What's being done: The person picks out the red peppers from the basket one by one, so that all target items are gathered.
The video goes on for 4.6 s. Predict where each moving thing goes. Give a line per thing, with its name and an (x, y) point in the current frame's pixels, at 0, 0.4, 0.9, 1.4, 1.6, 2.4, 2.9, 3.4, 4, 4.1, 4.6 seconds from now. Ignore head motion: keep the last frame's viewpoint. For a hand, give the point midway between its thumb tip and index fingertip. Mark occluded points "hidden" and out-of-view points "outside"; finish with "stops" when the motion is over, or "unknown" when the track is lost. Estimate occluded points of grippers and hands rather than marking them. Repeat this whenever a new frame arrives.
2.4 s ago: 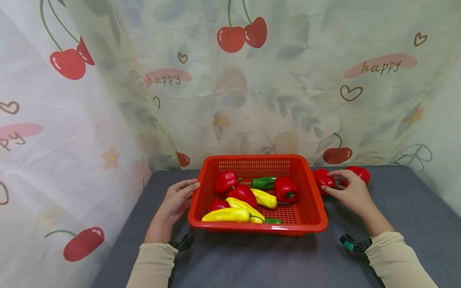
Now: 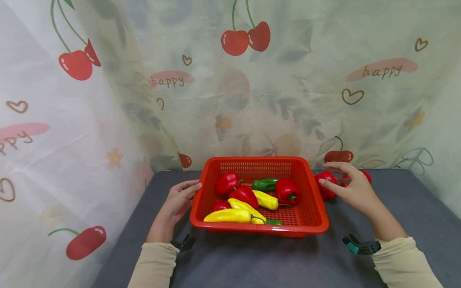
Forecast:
right hand: (319, 171) (312, 173) (301, 171) (289, 168) (284, 167) (269, 180) (270, 183) (271, 186) stops

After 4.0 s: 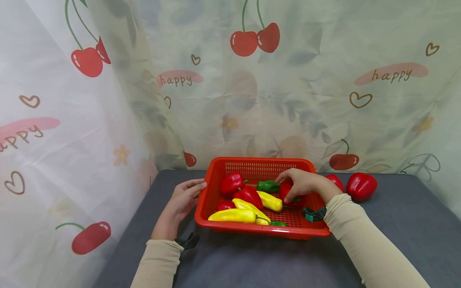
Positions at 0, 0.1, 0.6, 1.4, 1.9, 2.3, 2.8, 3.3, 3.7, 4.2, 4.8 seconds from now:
red bell pepper: (292, 193) (292, 193) (291, 193) (289, 194) (288, 195) (287, 195) (286, 195) (283, 193) (281, 192) (279, 189) (288, 183)
right hand: (278, 190) (278, 190) (278, 190) (277, 190) (276, 190) (276, 190) (275, 189) (274, 187) (274, 185) (274, 181) (286, 174)

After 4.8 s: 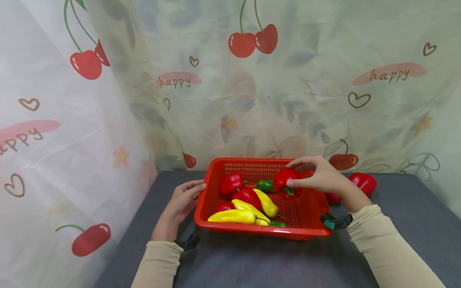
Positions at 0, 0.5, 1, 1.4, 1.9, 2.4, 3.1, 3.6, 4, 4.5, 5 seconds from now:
red bell pepper: (287, 183) (310, 175) (339, 180) (361, 185) (381, 193) (393, 194) (396, 199) (394, 202) (392, 204) stops
right hand: (285, 175) (310, 167) (342, 171) (361, 176) (380, 183) (393, 183) (396, 188) (392, 192) (389, 193) stops

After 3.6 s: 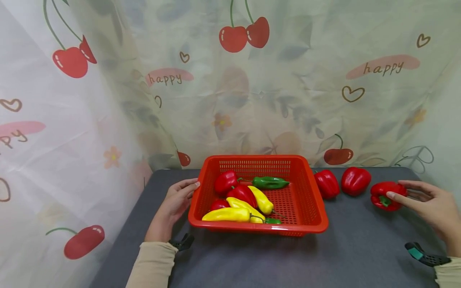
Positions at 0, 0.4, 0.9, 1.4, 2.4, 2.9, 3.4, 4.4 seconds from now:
right hand: (386, 186) (383, 187) (383, 189) (383, 190) (385, 188) (386, 187) (383, 180) (324, 156)

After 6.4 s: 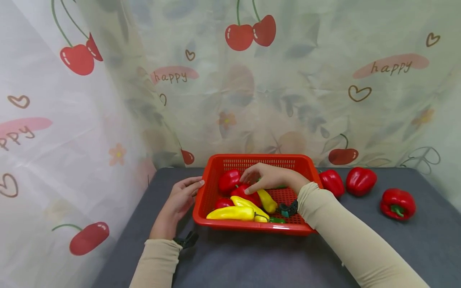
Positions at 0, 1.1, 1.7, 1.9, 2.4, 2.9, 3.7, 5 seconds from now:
red bell pepper: (247, 195) (246, 196) (246, 194) (247, 192) (249, 181) (257, 167) (285, 165) (355, 177)
right hand: (243, 186) (243, 190) (243, 188) (244, 185) (247, 171) (259, 158) (288, 157) (361, 168)

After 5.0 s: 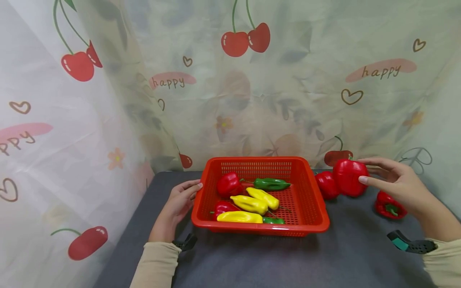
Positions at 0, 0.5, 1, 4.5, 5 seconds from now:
red bell pepper: (350, 178) (371, 185) (388, 194) (418, 227) (418, 226)
right hand: (355, 169) (375, 177) (388, 182) (427, 215) (432, 209)

